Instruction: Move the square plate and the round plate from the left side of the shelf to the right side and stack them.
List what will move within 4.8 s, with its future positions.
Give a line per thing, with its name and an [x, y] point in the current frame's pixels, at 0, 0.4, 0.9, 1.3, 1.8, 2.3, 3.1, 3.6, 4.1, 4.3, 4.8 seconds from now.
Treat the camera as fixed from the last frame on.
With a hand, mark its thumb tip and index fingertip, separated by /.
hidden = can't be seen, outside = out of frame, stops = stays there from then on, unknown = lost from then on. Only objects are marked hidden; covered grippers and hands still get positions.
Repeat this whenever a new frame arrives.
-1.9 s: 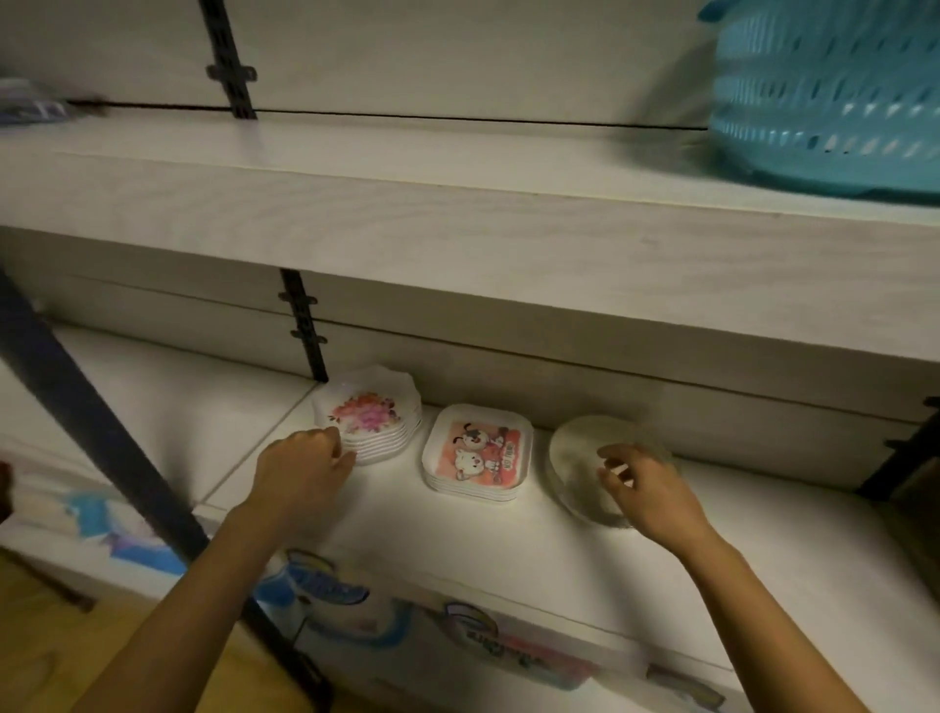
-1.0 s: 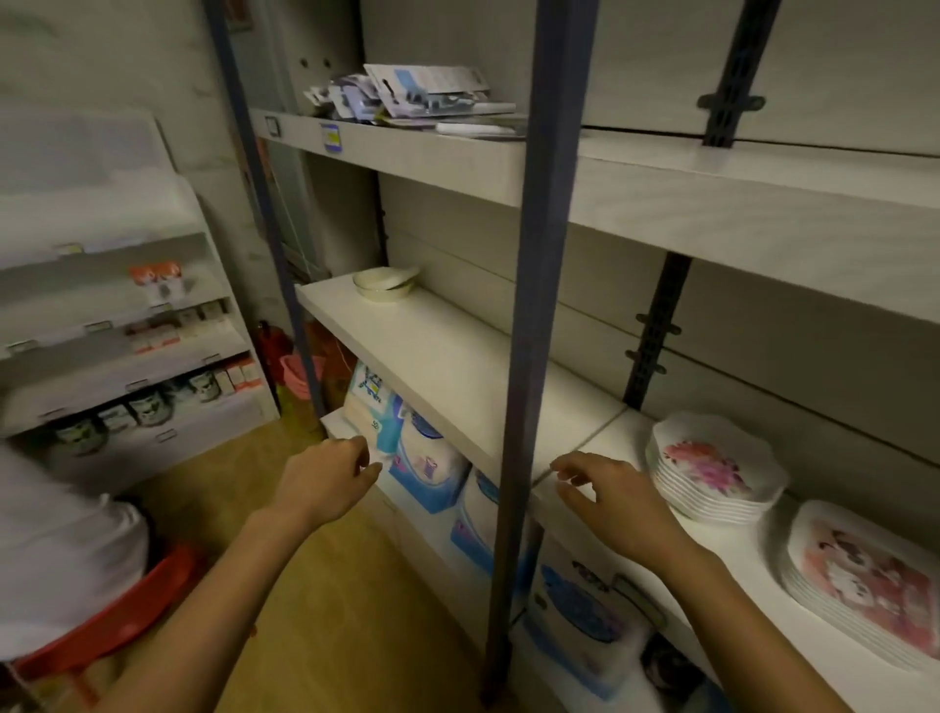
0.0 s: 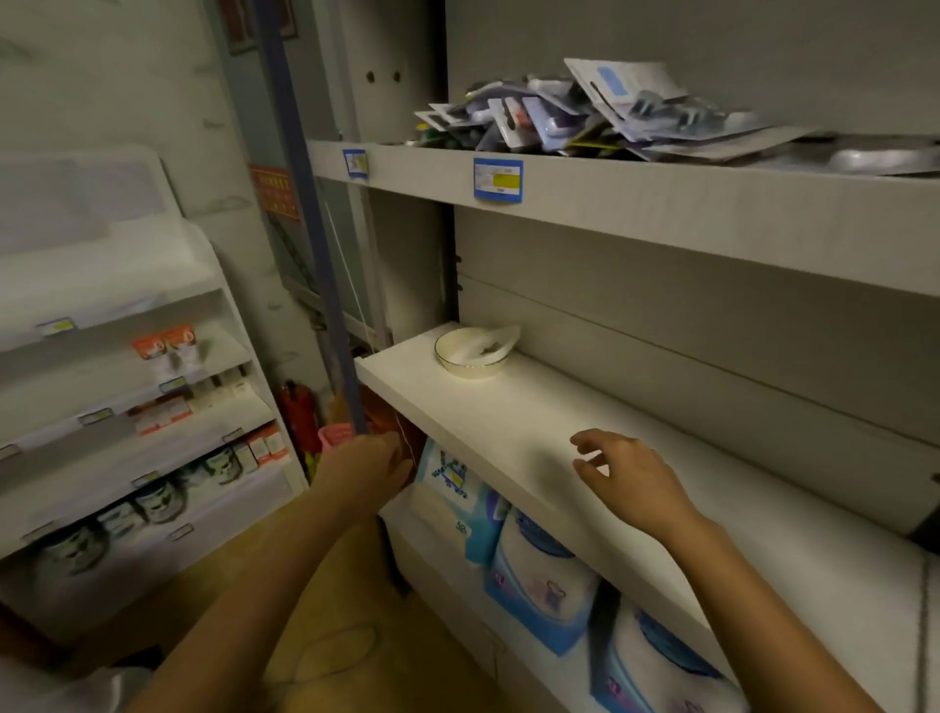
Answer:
cream round plate with price sticker: [468, 354] [468, 354] [468, 354] [468, 354] [471, 352] [513, 362] [733, 635] outside outside outside outside
white square plate with green leaf: [492, 345] [492, 345] [492, 345] [487, 350] [524, 354] [587, 403] outside hidden hidden hidden outside
left hand: [410, 451]/[399, 454] [399, 362]/[390, 367] [416, 326]/[408, 332] [421, 332]/[413, 338] [446, 348]/[435, 359] [478, 346]/[467, 353] [667, 548]/[630, 547] outside outside outside outside
right hand: [572, 456]/[565, 432] [514, 376]/[515, 369] [500, 335]/[505, 357] [500, 346]/[510, 359] [540, 363]/[536, 381] [596, 435]/[581, 458] outside unknown

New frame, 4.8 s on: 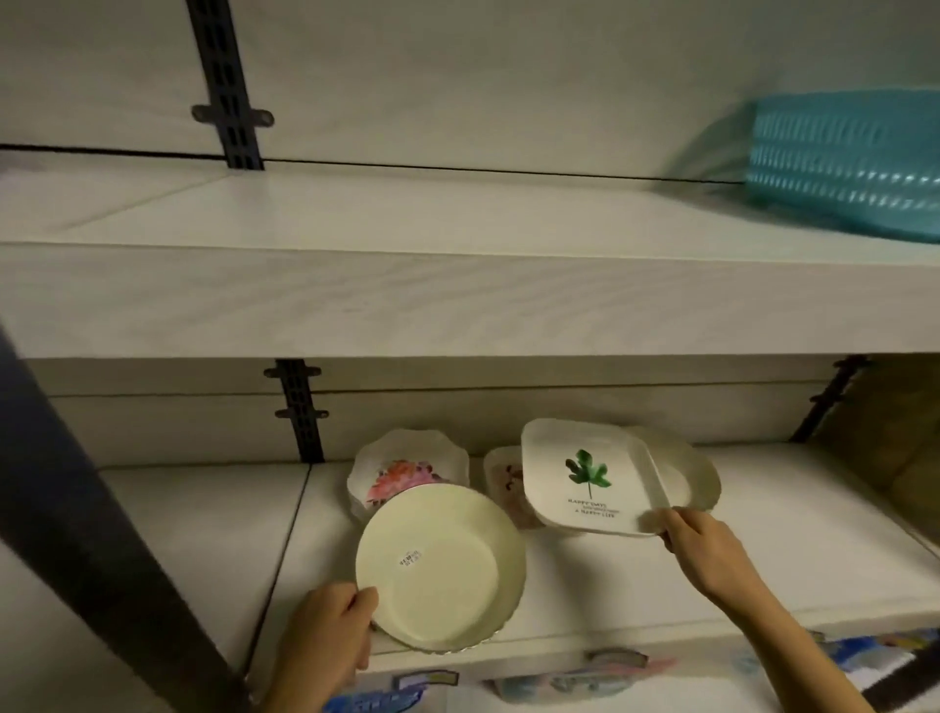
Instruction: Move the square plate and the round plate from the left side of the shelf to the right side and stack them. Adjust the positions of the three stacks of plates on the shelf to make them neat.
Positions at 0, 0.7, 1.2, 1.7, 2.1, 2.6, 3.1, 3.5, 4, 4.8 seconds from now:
cream round plate with price sticker: [441, 566] [423, 555] [508, 515] [666, 465] stops
white square plate with green leaf: [592, 475] [546, 482] stops
stack of flower-shaped plates with pink flowers: [407, 475] [407, 475] [407, 475] [407, 475] [407, 475] [407, 475] [407, 475] [407, 475] [409, 489] [541, 491]
left hand: [368, 585]/[371, 631] [356, 592]/[374, 639] [453, 544]/[471, 585] [633, 486]/[658, 514] [652, 465]/[653, 501] [588, 492]/[564, 508] [374, 503]/[361, 520] [355, 479]/[336, 497] [360, 503]/[366, 491] [491, 500]/[484, 487]
right hand: [663, 508]/[662, 547] [597, 482]/[602, 496] [680, 506]/[679, 517] [846, 532]/[830, 533] [866, 527]/[862, 538] [764, 518]/[750, 526] [561, 507]/[548, 505] [467, 480]/[479, 490] [441, 487]/[453, 499] [603, 498]/[588, 505]

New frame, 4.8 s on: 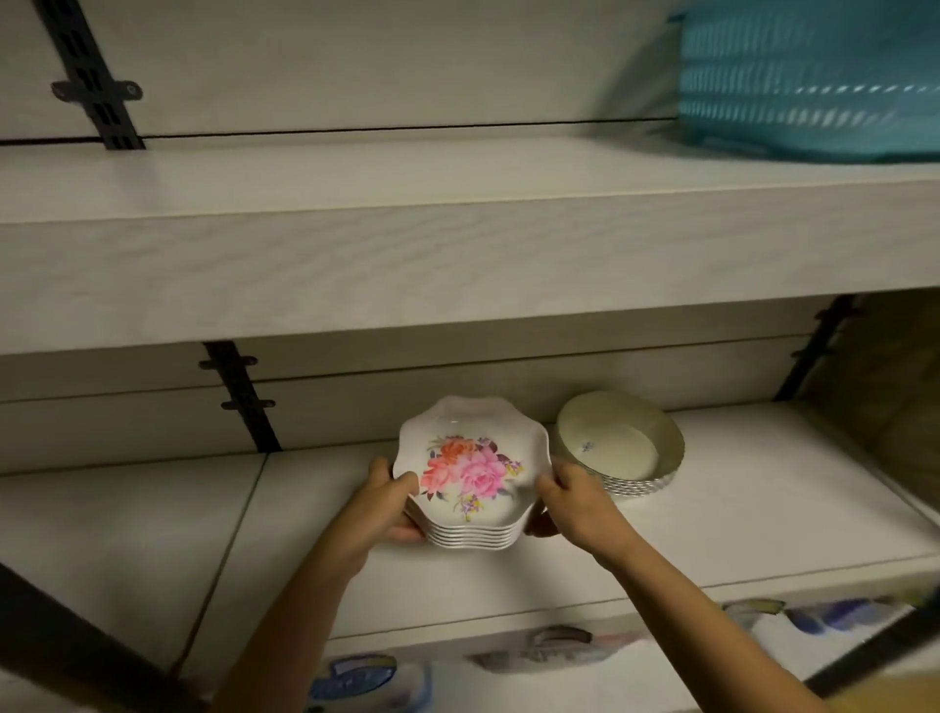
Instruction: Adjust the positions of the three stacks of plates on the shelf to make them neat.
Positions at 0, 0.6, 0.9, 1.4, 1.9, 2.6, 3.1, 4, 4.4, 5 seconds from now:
cream round plate with price sticker: [620, 437] [620, 437] [620, 437] [620, 437] [620, 437] [622, 436] [615, 457] [326, 507] [320, 521] [323, 520]
stack of flower-shaped plates with pink flowers: [472, 472] [751, 466] [768, 475] stops
stack of cream round plates with patterned sides: [618, 453] [618, 453] [618, 453] [618, 453] [618, 453] [624, 452] [617, 476] [329, 528] [322, 539] [326, 536]
left hand: [418, 484]/[414, 471] [724, 474]/[714, 467] [754, 480]/[733, 471] [755, 483]/[738, 496] [624, 468]/[600, 482] [595, 469]/[581, 458] [562, 487]/[561, 483] [253, 530]/[265, 515] [256, 543]/[269, 536] [424, 470]/[423, 449]
right hand: [537, 476]/[526, 483] [840, 466]/[814, 479] [856, 477]/[831, 486] [834, 471]/[823, 471] [715, 418]/[692, 405] [650, 424]/[653, 419] [671, 453]/[658, 451] [386, 516]/[398, 512] [376, 531]/[390, 521] [527, 454]/[529, 444]

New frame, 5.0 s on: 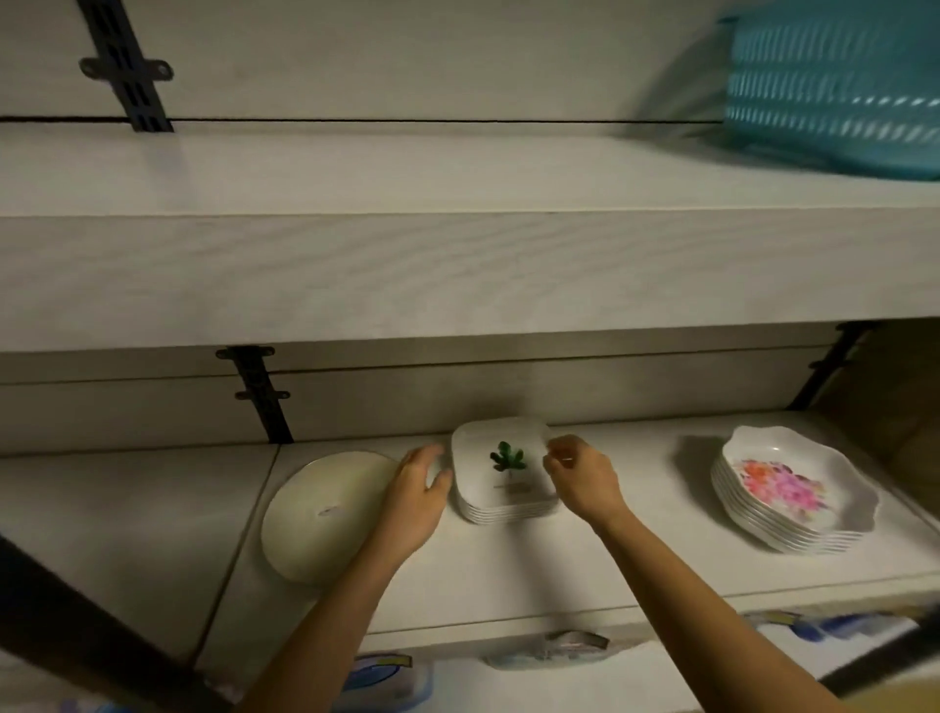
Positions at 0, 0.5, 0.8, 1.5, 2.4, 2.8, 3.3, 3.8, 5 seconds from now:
white square plate with green leaf: [505, 462] [510, 462] [537, 481] [555, 508] stops
stack of flower-shaped plates with pink flowers: [793, 490] [793, 490] [793, 490] [793, 490] [766, 488] [730, 497] [739, 498] stops
stack of square plates with pink cartoon print: [505, 479] [512, 479] [538, 499] [554, 525] stops
left hand: [443, 470]/[442, 448] [467, 489]/[468, 475] [489, 519]/[496, 498] [546, 502]/[513, 472] [733, 500]/[729, 473] [696, 508]/[689, 479] [626, 472]/[615, 455] [316, 517]/[299, 491] [303, 509]/[317, 495]
right hand: [546, 456]/[547, 446] [568, 481]/[554, 470] [597, 505]/[577, 491] [693, 510]/[681, 490] [846, 482]/[820, 481] [804, 490]/[777, 488] [751, 478]/[721, 462] [467, 516]/[459, 500] [513, 544]/[502, 509]

